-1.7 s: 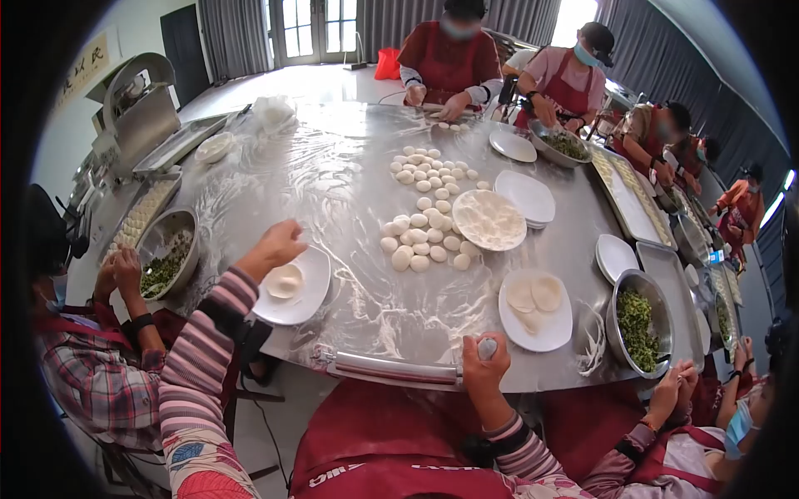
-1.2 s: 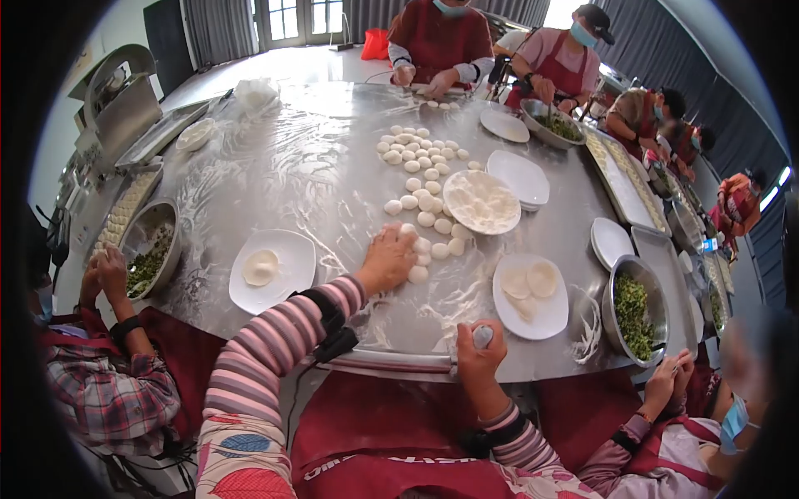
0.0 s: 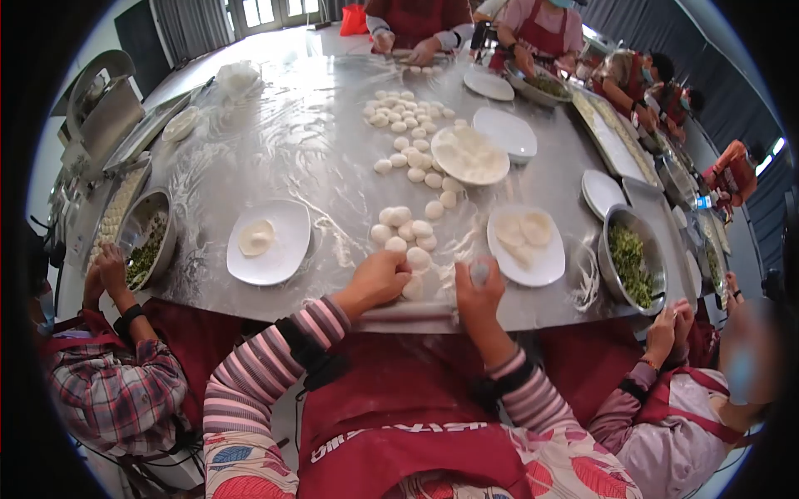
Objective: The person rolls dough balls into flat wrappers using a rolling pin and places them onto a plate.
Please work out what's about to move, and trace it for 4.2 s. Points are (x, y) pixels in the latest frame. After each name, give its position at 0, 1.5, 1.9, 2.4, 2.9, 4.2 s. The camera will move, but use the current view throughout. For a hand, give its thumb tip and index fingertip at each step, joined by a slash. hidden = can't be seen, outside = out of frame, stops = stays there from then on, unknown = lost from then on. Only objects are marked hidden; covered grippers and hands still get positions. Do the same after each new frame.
metal rolling pin with handle: (402, 317) (402, 289) (404, 286) (405, 303) (401, 317) (396, 310)
dough piece: (411, 288) (422, 268) (421, 268) (419, 280) (413, 290) (518, 233)
left hand: (407, 273)/(401, 273) (413, 264)/(409, 262) (416, 266)/(410, 263) (415, 271)/(408, 267) (401, 275)/(401, 270) (399, 271)/(390, 257)
right hand: (457, 263)/(471, 261) (447, 228)/(462, 223) (444, 223)/(459, 220) (457, 248)/(472, 243) (457, 262)/(473, 260) (457, 264)/(474, 264)

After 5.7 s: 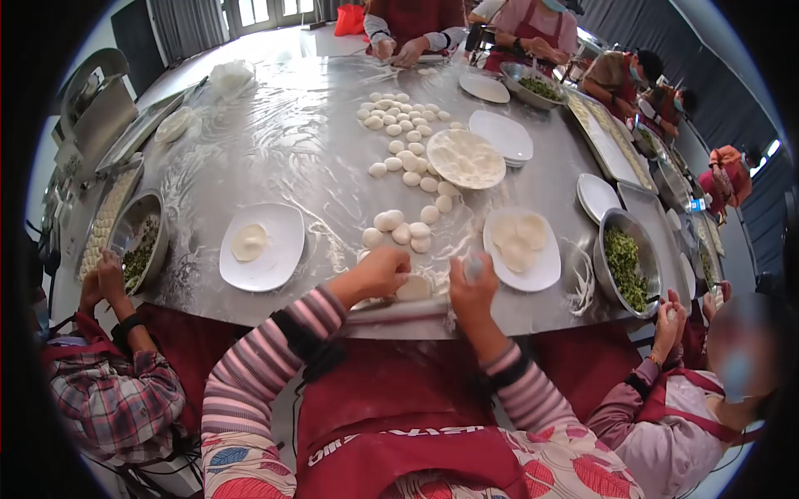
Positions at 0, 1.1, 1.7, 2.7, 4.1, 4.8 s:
metal rolling pin with handle: (397, 312) (399, 294) (396, 325) (424, 322) (403, 292) (396, 320)
dough piece: (413, 288) (423, 272) (415, 287) (484, 255) (538, 248) (538, 248)
dough piece: (421, 243) (421, 243) (421, 243) hidden (426, 271) (416, 295)
left hand: (406, 278)/(404, 276) (417, 270)/(411, 266) (404, 281)/(401, 277) (474, 252)/(476, 241) (423, 276)/(417, 274) (407, 288)/(404, 280)
right hand: (455, 260)/(469, 256) (446, 236)/(461, 232) (456, 266)/(470, 264) (459, 282)/(475, 280) (443, 236)/(458, 229) (456, 266)/(471, 265)

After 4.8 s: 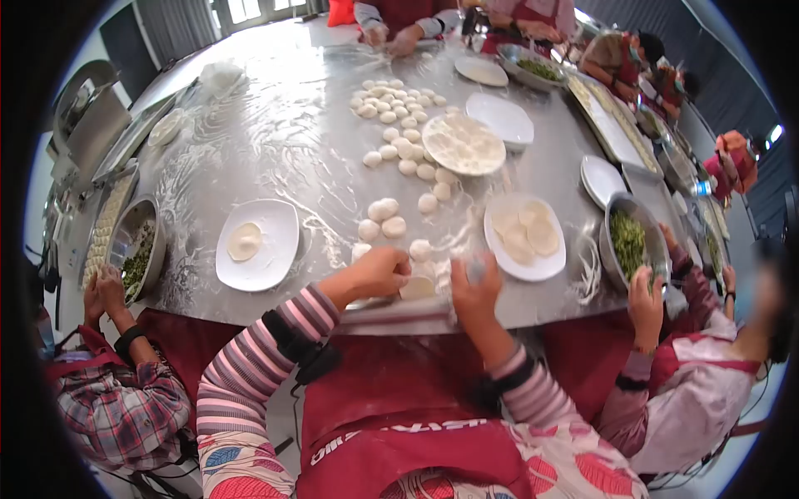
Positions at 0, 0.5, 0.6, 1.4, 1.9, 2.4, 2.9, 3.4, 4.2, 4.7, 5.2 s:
metal rolling pin with handle: (395, 317) (397, 299) (397, 288) (397, 294) (400, 291) (400, 294) (423, 324) (394, 311) (402, 323) (395, 291) (393, 313)
dough piece: (416, 288) (420, 274) (419, 265) (420, 268) (424, 264) (413, 268) (546, 252) stops
dough piece: (421, 249) (421, 249) (421, 249) (421, 249) (421, 249) (421, 249) (447, 232) (399, 279) (445, 278) (410, 270) (415, 282)
left hand: (405, 282)/(403, 273) (407, 274)/(402, 271) (411, 269)/(406, 265) (412, 270)/(404, 267) (413, 266)/(412, 261) (405, 270)/(399, 271) (454, 237)/(452, 223) (404, 270)/(398, 265) (441, 268)/(439, 262) (407, 265)/(405, 264) (404, 272)/(402, 269)
right hand: (455, 258)/(471, 257) (449, 236)/(465, 234) (444, 227)/(461, 221) (444, 228)/(459, 223) (443, 226)/(458, 221) (446, 229)/(462, 225) (460, 286)/(477, 284) (448, 253)/(466, 251) (459, 275)/(472, 278) (442, 229)/(460, 226) (455, 259)/(471, 256)

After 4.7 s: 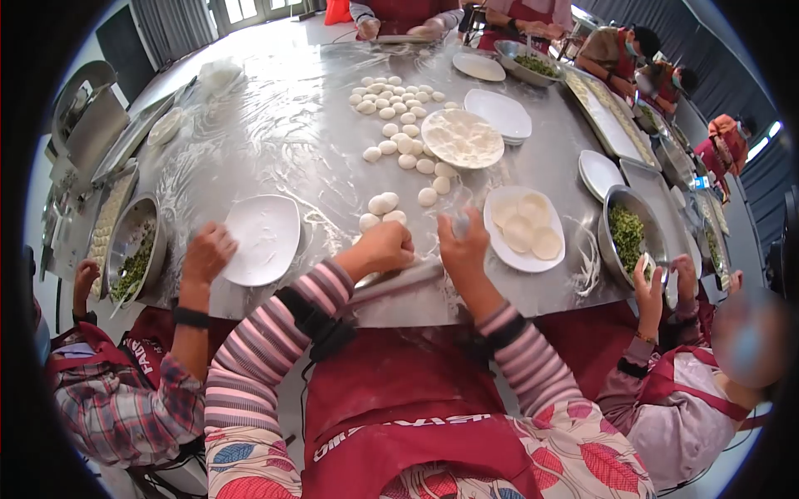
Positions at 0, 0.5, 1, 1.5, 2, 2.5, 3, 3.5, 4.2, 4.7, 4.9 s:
metal rolling pin with handle: (396, 282) (394, 304) (395, 311) (397, 295) (399, 280) (398, 277) (379, 314) (387, 311) (394, 309) (399, 283) (398, 303)
dough piece: (411, 262) (416, 274) (419, 276) (422, 267) (419, 254) (409, 253) (270, 239) (258, 234) stops
dough piece: (370, 222) (370, 222) (370, 222) (370, 222) (370, 222) (370, 222) (370, 222) (375, 221) (416, 278) (416, 261) (415, 275)
left hand: (407, 257)/(406, 256) (405, 263)/(402, 261) (407, 274)/(404, 272) (409, 270)/(404, 269) (412, 260)/(408, 254) (409, 253)/(405, 256) (282, 220)/(278, 210) (389, 226)/(376, 216) (409, 270)/(404, 267) (412, 262)/(410, 258) (408, 264)/(406, 261)
right hand: (442, 220)/(459, 217) (455, 249)/(471, 246) (455, 258)/(471, 255) (448, 231)/(464, 228) (441, 217)/(457, 211) (438, 211)/(454, 207) (457, 264)/(474, 266) (455, 259)/(472, 259) (452, 245)/(470, 238) (443, 219)/(461, 212) (453, 246)/(471, 241)

